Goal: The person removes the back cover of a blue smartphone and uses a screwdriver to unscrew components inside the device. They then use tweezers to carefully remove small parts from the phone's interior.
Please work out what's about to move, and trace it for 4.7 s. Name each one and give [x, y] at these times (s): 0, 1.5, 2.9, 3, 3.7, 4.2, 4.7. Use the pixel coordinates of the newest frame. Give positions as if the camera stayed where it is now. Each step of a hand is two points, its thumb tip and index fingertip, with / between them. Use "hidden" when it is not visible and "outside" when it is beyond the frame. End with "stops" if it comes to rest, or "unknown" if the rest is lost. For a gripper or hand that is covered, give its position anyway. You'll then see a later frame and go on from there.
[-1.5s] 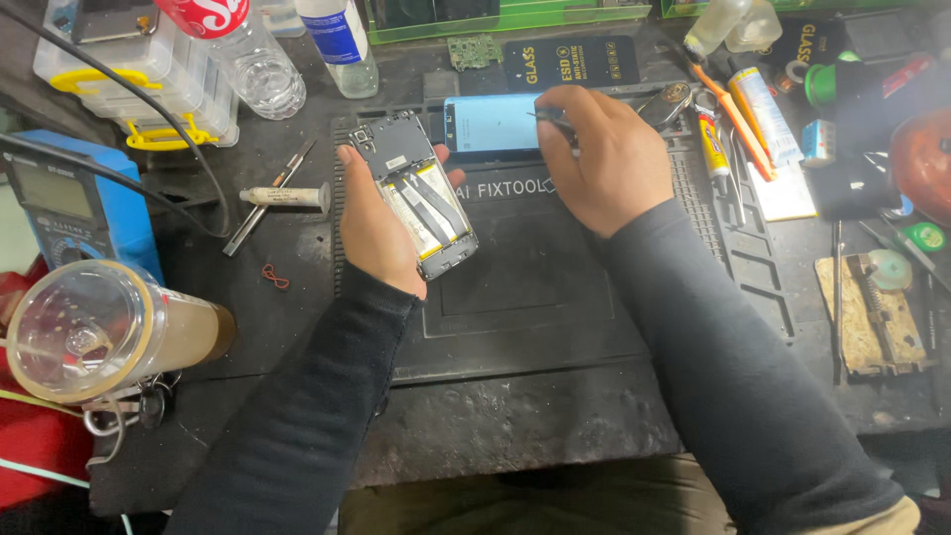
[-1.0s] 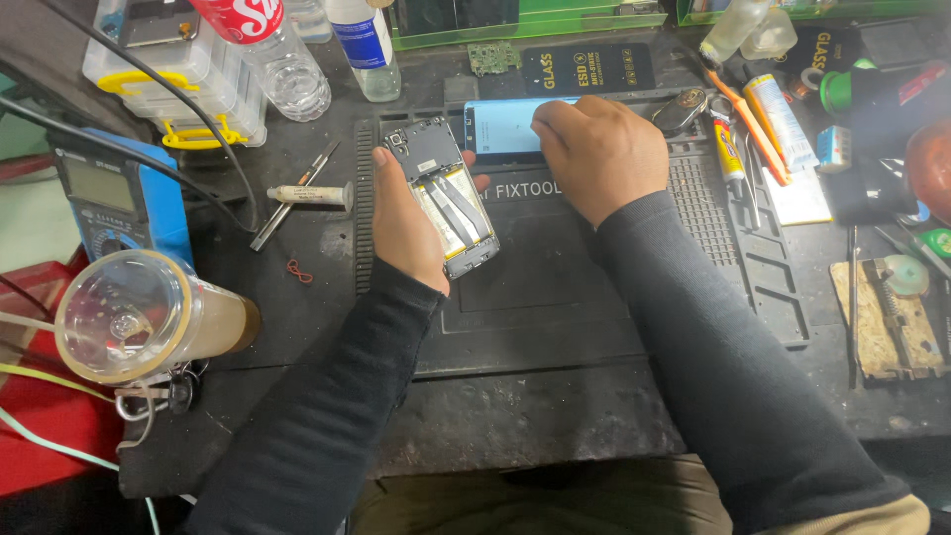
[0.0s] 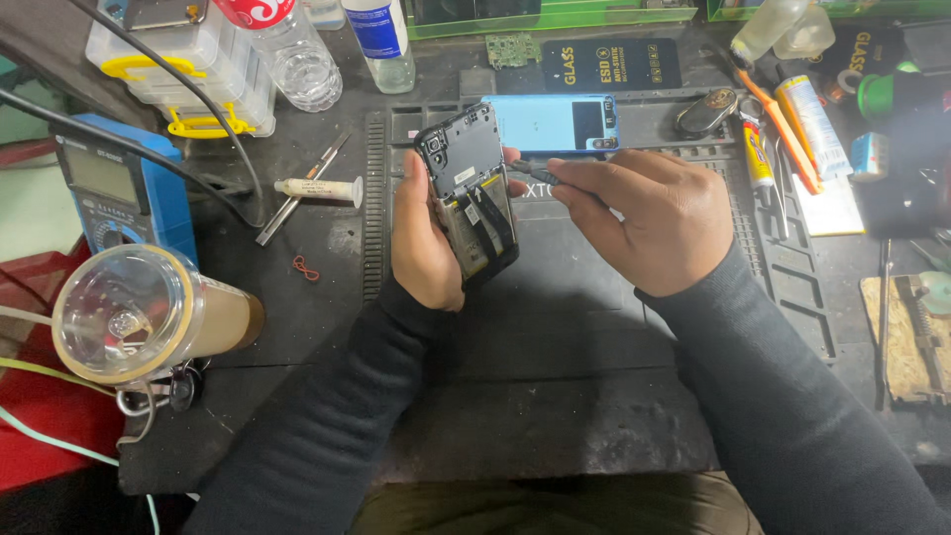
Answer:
opened smartphone without back cover: [468, 193] [514, 173] [506, 164] [506, 164] [493, 181] [481, 191] [482, 192]
black precision screwdriver: [562, 181] [557, 191] [570, 195] [567, 196] [568, 218] [580, 191] [580, 192]
left hand: [416, 158]/[494, 138] [501, 185]/[519, 154] [481, 172]/[509, 149] [481, 172]/[510, 151] [461, 157]/[487, 203] [434, 145]/[504, 149] [437, 147]/[508, 156]
right hand: [574, 184]/[563, 177] [571, 182]/[572, 211] [542, 204]/[568, 168] [554, 190]/[570, 170] [567, 182]/[574, 173] [561, 192]/[562, 177] [563, 193]/[561, 180]

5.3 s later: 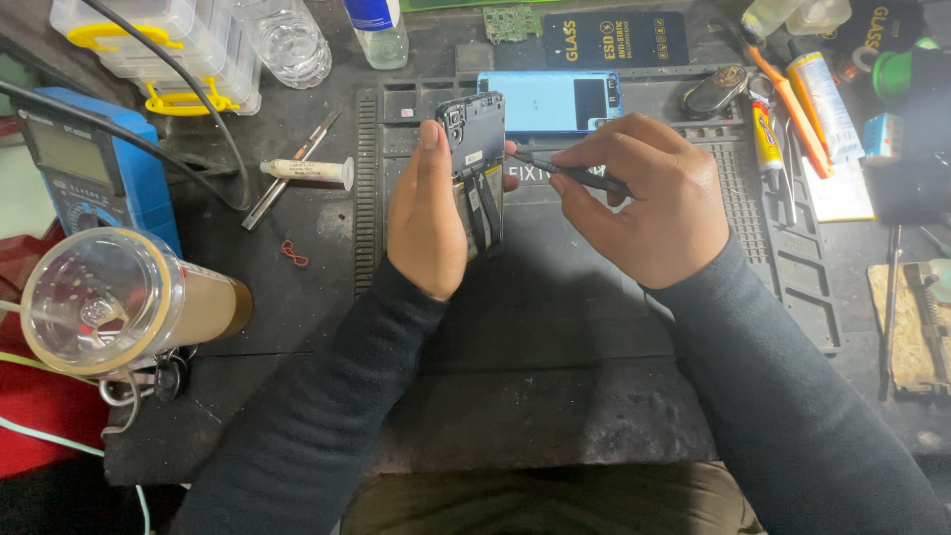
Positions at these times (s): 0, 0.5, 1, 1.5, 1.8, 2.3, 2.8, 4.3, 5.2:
opened smartphone without back cover: [475, 174] [479, 174] [481, 175] [503, 156] [499, 164] [478, 191] [476, 190] [509, 156] [481, 189]
left hand: [429, 128]/[503, 135] [438, 133]/[502, 136] [439, 132]/[503, 137] [479, 152]/[515, 141] [470, 145]/[510, 147] [411, 124]/[509, 142] [407, 123]/[506, 139] [481, 151]/[516, 125] [408, 124]/[511, 129]

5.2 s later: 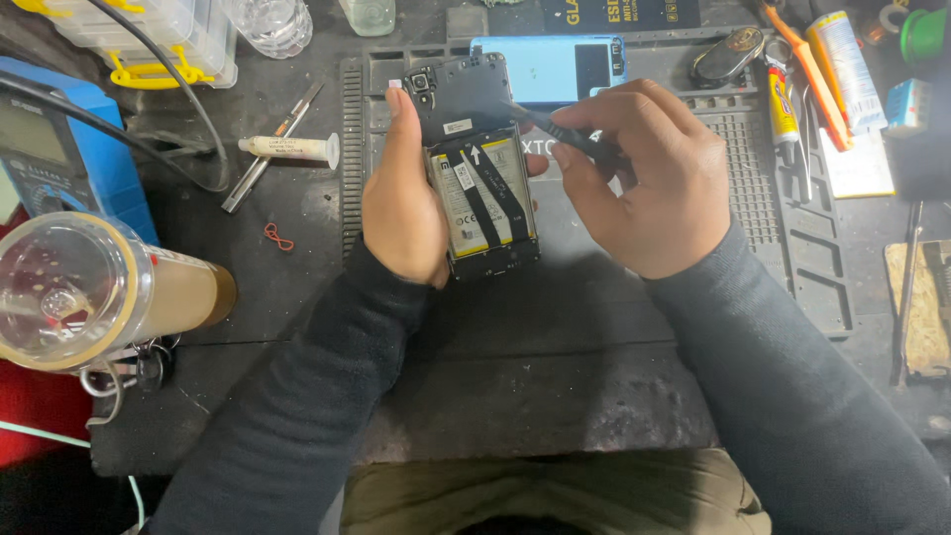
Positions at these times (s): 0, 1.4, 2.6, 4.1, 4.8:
black precision screwdriver: [580, 141] [601, 126] [570, 203] stops
curved metal tweezers: [805, 158] [805, 158] [841, 109] [614, 151] [617, 160]
yellow glue tube: [783, 108] [783, 108] [771, 98] [759, 96] [759, 96]
left hand: [389, 92]/[506, 98] [390, 93]/[495, 91] [391, 89]/[508, 93] [499, 137]/[499, 121] [508, 143]/[501, 131]
right hand: [568, 141]/[567, 123] [590, 127]/[592, 110] [869, 48]/[890, 69] [572, 150]/[578, 136] [567, 155]/[570, 150]

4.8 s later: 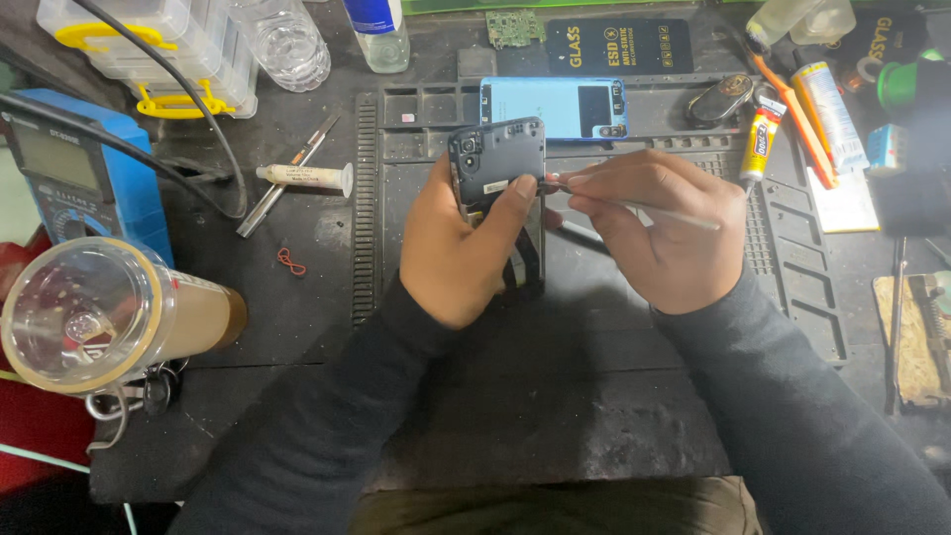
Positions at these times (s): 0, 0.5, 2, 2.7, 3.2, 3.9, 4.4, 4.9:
opened smartphone without back cover: [502, 201] [497, 186] [489, 209] [499, 222] [503, 226] [492, 204] stops
curved metal tweezers: [636, 205] [647, 202] [606, 191] [592, 210] [595, 212] [591, 211] [584, 201] [578, 197]
left hand: [523, 180]/[514, 168] [521, 179]/[516, 144] [508, 166]/[534, 152] [516, 185]/[526, 171] [521, 189]/[531, 177] [507, 186]/[531, 138] [507, 188]/[510, 141] [506, 184]/[516, 138]
right hand: [578, 192]/[582, 187] [581, 191]/[586, 172] [581, 188]/[588, 179] [582, 201]/[597, 196] [577, 207]/[590, 200] [587, 219]/[578, 203] [597, 202]/[583, 192] [592, 200]/[579, 198]

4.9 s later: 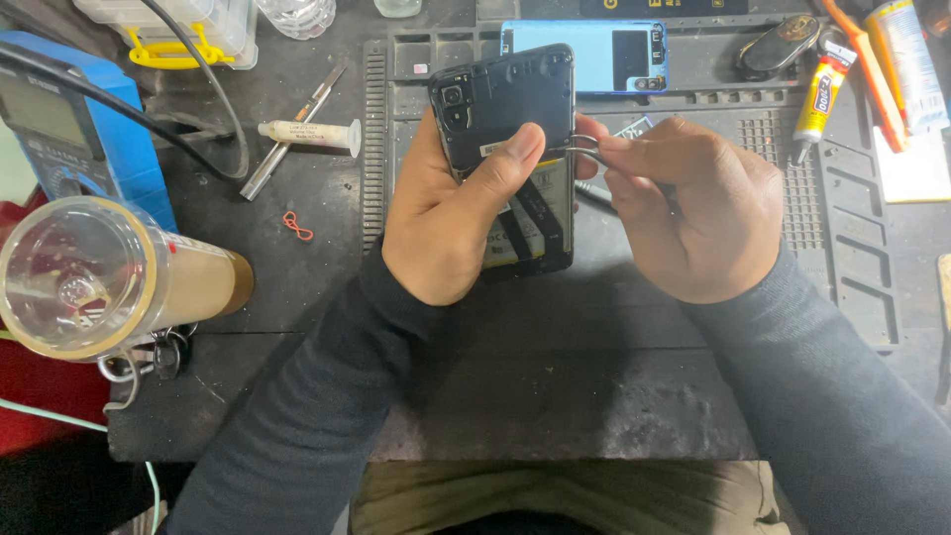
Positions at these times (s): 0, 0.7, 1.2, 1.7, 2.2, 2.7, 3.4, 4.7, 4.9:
opened smartphone without back cover: [511, 163] [514, 165] [511, 164] [512, 162] [507, 117] [540, 136] [494, 155] [520, 128] [521, 140]
black precision screwdriver: [597, 196] [597, 196] [597, 196] [597, 196] [597, 196] [597, 196] [622, 161] stops
curved metal tweezers: [612, 156] [614, 156] [612, 155] [612, 154] [651, 129] [649, 158] hidden hidden hidden
left hand: [529, 140]/[542, 85] [531, 147]/[537, 108] [530, 138]/[541, 104] [532, 132]/[546, 95] [531, 126]/[520, 78] [485, 131]/[552, 95] [500, 119]/[528, 77] [530, 127]/[546, 104] [528, 131]/[540, 102]
right hand: [628, 159]/[612, 158] [629, 161]/[624, 163] [624, 158]/[625, 149] [625, 160]/[623, 155] [690, 122]/[662, 113] [629, 168]/[638, 144] [624, 151]/[626, 144] [611, 160]/[625, 153] [600, 171]/[628, 152]

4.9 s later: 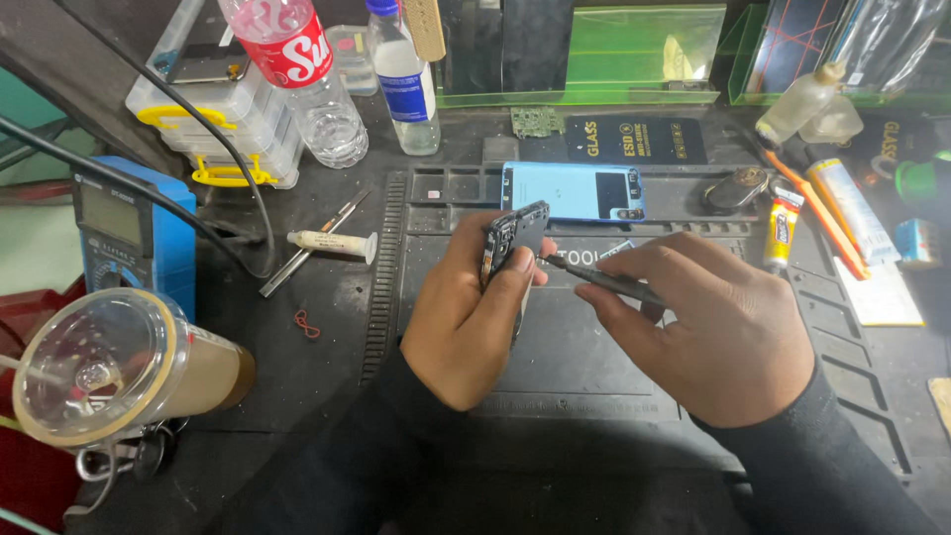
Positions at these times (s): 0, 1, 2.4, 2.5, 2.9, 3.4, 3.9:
opened smartphone without back cover: [516, 260] [516, 265] [516, 267] [515, 267] [518, 260] [538, 287] [546, 285]
black precision screwdriver: [606, 281] [612, 282] [611, 282] [611, 283] [615, 284] [654, 259] [633, 255]
left hand: [522, 253]/[532, 230] [519, 250]/[535, 233] [516, 250]/[535, 233] [518, 252]/[533, 236] [522, 253]/[534, 234] [523, 266]/[550, 264] [529, 273]/[568, 251]
right hand: [586, 288]/[610, 274] [592, 285]/[609, 272] [592, 285]/[609, 272] [594, 285]/[610, 272] [597, 284]/[613, 274] [650, 263]/[650, 254] [631, 296]/[636, 281]

